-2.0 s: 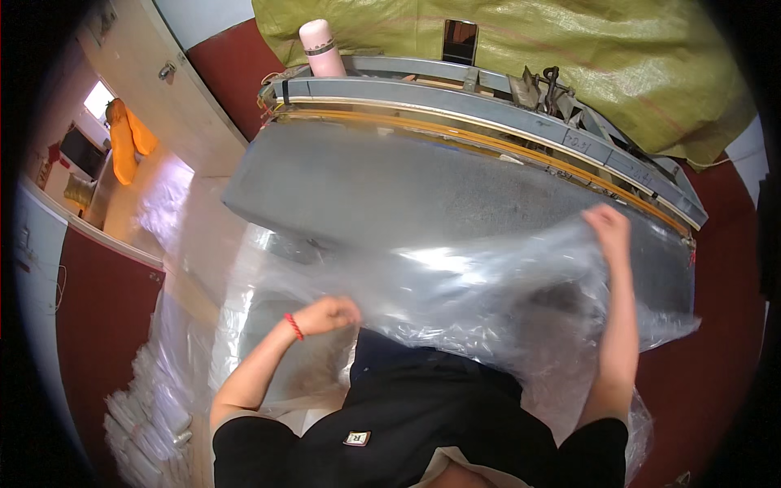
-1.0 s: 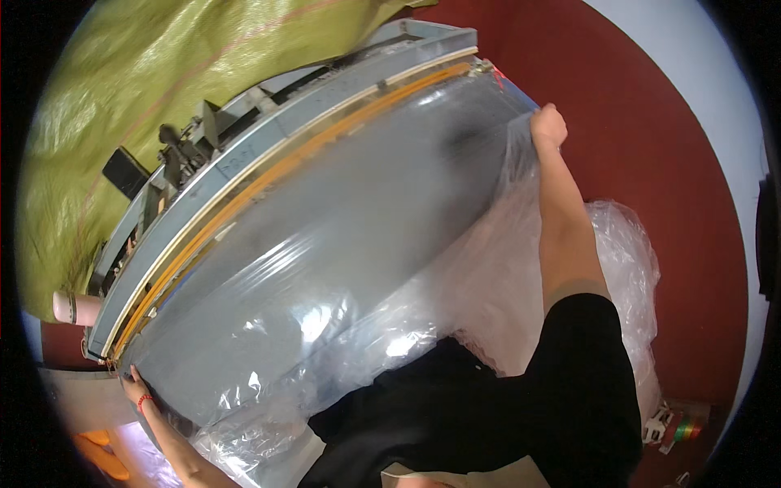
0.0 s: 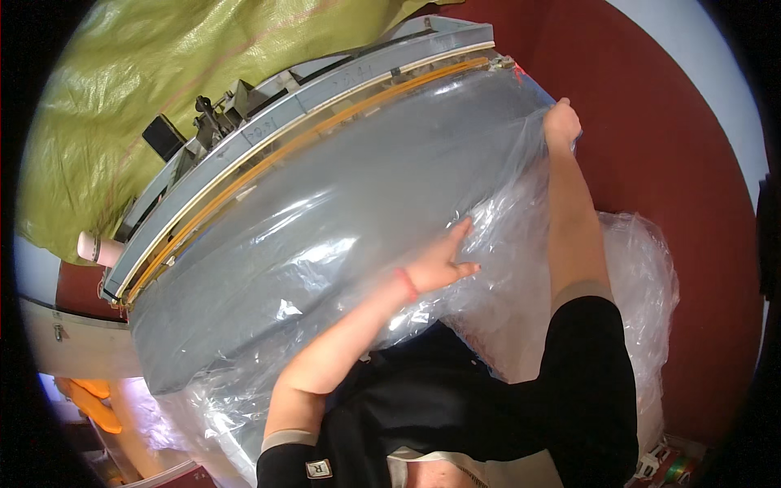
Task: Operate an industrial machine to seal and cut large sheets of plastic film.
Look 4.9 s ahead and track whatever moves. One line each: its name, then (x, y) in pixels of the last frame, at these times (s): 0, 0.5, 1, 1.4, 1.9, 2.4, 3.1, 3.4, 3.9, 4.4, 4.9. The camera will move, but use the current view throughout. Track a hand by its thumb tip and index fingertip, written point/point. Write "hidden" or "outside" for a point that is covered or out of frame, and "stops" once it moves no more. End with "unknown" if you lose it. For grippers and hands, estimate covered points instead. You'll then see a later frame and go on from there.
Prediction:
large clear plastic film sheet: (372, 256) (361, 301) (331, 325) (294, 343) (336, 308) (309, 304) (311, 270) (318, 255) (310, 256) (272, 289) (254, 365)
left hand: (473, 264)/(474, 232) (271, 385)/(275, 377) (288, 378)/(280, 351) (126, 408)/(127, 410) (175, 352)/(168, 335) (186, 309)/(178, 297) (141, 289)/(148, 287) (139, 295)/(143, 297) (138, 292)/(141, 296) (142, 324)/(140, 322) (162, 387)/(157, 382)
right hand: (555, 105)/(564, 109) (557, 104)/(564, 104) (550, 101)/(559, 103) (557, 102)/(565, 104) (561, 103)/(569, 106) (569, 103)/(575, 106) (568, 74)/(565, 78) (484, 64)/(489, 70) (498, 60)/(499, 63) (540, 69)/(543, 69) (172, 313)/(164, 297)

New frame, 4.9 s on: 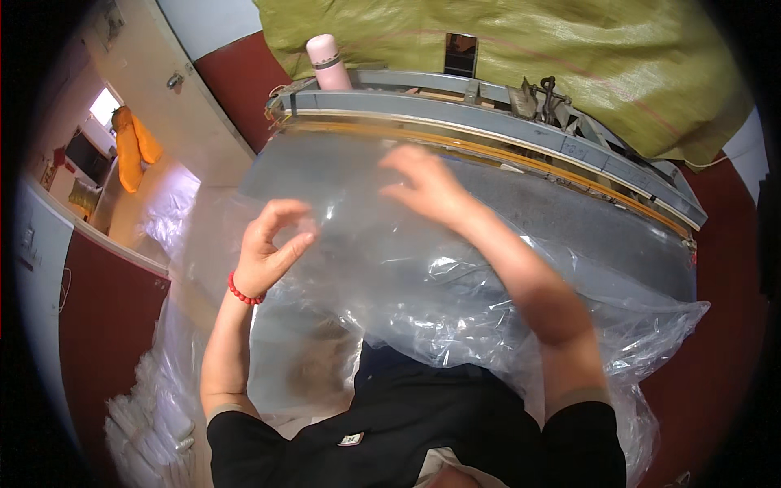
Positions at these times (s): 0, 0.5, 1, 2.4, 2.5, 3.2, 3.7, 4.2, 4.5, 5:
large clear plastic film sheet: (445, 299) (483, 317) (497, 287) (550, 287) (493, 292) (492, 300) (497, 305) (509, 289) (510, 263) (507, 261)
left hand: (307, 230)/(306, 221) (295, 304)/(296, 303) (250, 151)/(250, 150) (386, 176)/(395, 150) (371, 192)/(394, 173) (379, 218)/(379, 198) (384, 189)/(380, 175) (348, 153)/(349, 156) (314, 135)/(316, 142) (296, 134)/(298, 138)
right hand: (392, 188)/(396, 168) (675, 266)/(673, 265) (690, 295)/(689, 304) (695, 301)/(694, 305) (694, 301)/(695, 303) (693, 298)/(694, 303) (707, 313)/(704, 312) (710, 294)/(705, 290) (675, 237)/(675, 241) (674, 226)/(675, 229)

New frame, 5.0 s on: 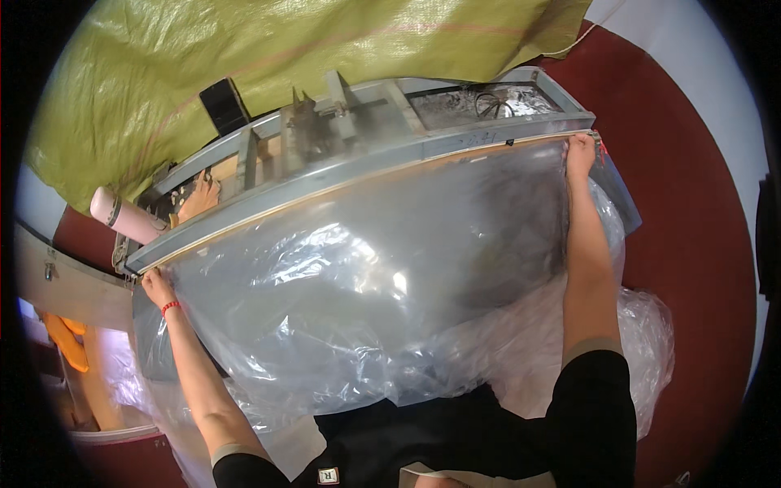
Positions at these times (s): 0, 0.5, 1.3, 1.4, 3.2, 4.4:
large clear plastic film sheet: (384, 293) (403, 304) (373, 390) (370, 391) (442, 318) (357, 402)
left hand: (153, 266)/(157, 268) (189, 272)/(191, 274) (269, 321)/(256, 322) (267, 320)/(255, 321) (513, 387)/(522, 358) (98, 393)/(98, 383)
right hand: (570, 136)/(572, 137) (627, 178)/(625, 177) (298, 315)/(288, 304) (295, 315)/(287, 307) (621, 188)/(622, 194) (617, 185)/(619, 188)

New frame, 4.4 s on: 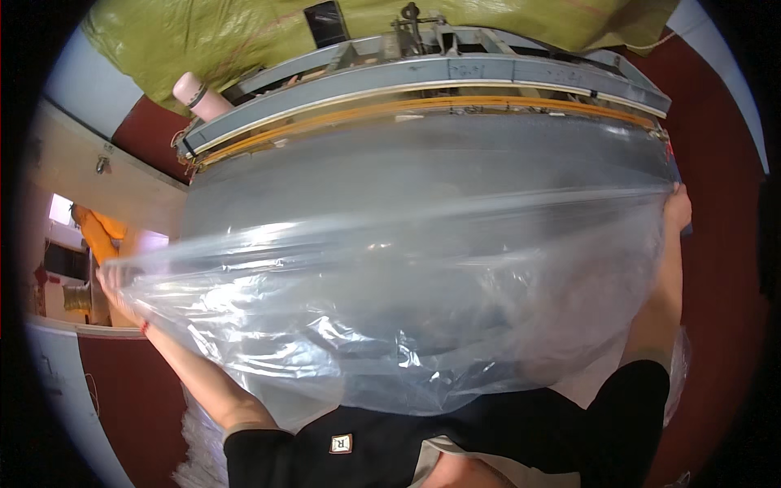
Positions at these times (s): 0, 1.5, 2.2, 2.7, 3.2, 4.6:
large clear plastic film sheet: (403, 293) (453, 259) (456, 208) (442, 226) (388, 243) (414, 243)
left hand: (126, 260)/(129, 252) (284, 165)/(284, 165) (242, 145)/(244, 152) (240, 151)/(239, 151) (215, 230)/(212, 224) (226, 197)/(219, 184)
right hand: (679, 184)/(681, 190) (720, 204)/(713, 201) (645, 123)/(646, 129) (621, 90)/(628, 86) (474, 147)/(484, 148) (652, 188)/(657, 195)

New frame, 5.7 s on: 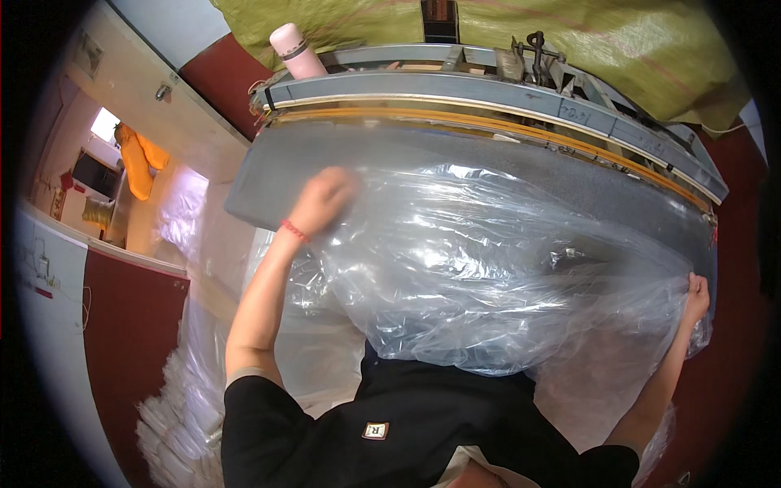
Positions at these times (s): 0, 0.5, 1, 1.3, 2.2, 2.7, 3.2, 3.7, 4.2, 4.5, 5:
large clear plastic film sheet: (488, 281) (490, 276) (495, 268) (498, 276) (504, 238) (490, 241) (480, 293) (465, 304) (512, 305) (460, 265) (482, 260)
left hand: (352, 194)/(352, 186) (350, 163)/(349, 166) (377, 145)/(372, 138) (372, 147)/(368, 144) (334, 109)/(334, 117) (318, 129)/(317, 129) (402, 178)/(400, 177) (422, 220)/(412, 201) (280, 287)/(282, 285) (211, 171)/(203, 170) (282, 152)/(276, 138)
right hand: (695, 273)/(696, 279) (695, 275)/(696, 281) (697, 277)/(697, 283) (700, 273)/(698, 279) (682, 192)/(682, 197) (685, 197)/(683, 207) (685, 305)/(685, 307) (461, 174)/(454, 176) (703, 201)/(698, 197) (714, 251)/(711, 252) (712, 281)/(713, 284)

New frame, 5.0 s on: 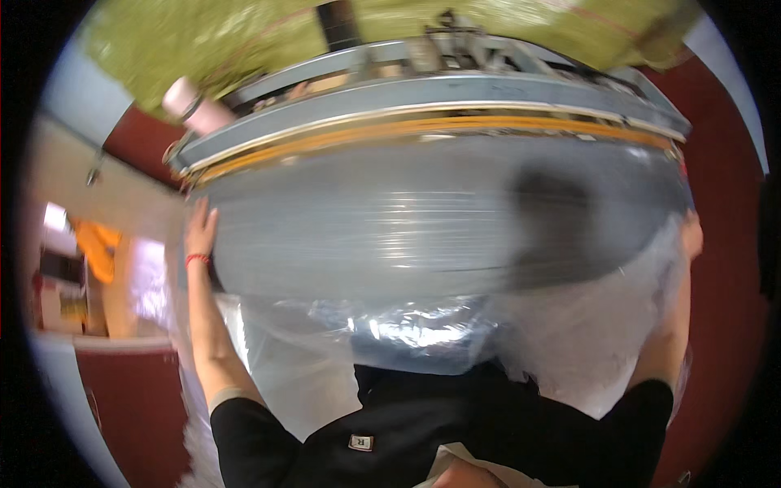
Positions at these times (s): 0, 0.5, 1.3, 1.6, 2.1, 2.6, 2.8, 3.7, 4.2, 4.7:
large clear plastic film sheet: (439, 274) (497, 276) (510, 293) (531, 302) (479, 294) (425, 259) (435, 271) (443, 283) (452, 291) (477, 246)
left hand: (211, 216)/(202, 202) (433, 379)/(460, 330) (490, 307)/(488, 292) (502, 362)/(501, 353) (199, 346)/(197, 326) (264, 291)/(254, 264) (267, 295)/(258, 285) (289, 208)/(284, 214) (295, 218)/(286, 210) (238, 173)/(239, 181)
right hand: (687, 210)/(688, 212) (686, 205)/(685, 212) (684, 201)/(682, 207) (681, 200)/(681, 203) (683, 200)/(682, 206) (682, 203)/(682, 209) (687, 202)/(686, 207) (692, 205)/(688, 205) (722, 224)/(718, 220) (663, 149)/(659, 153)

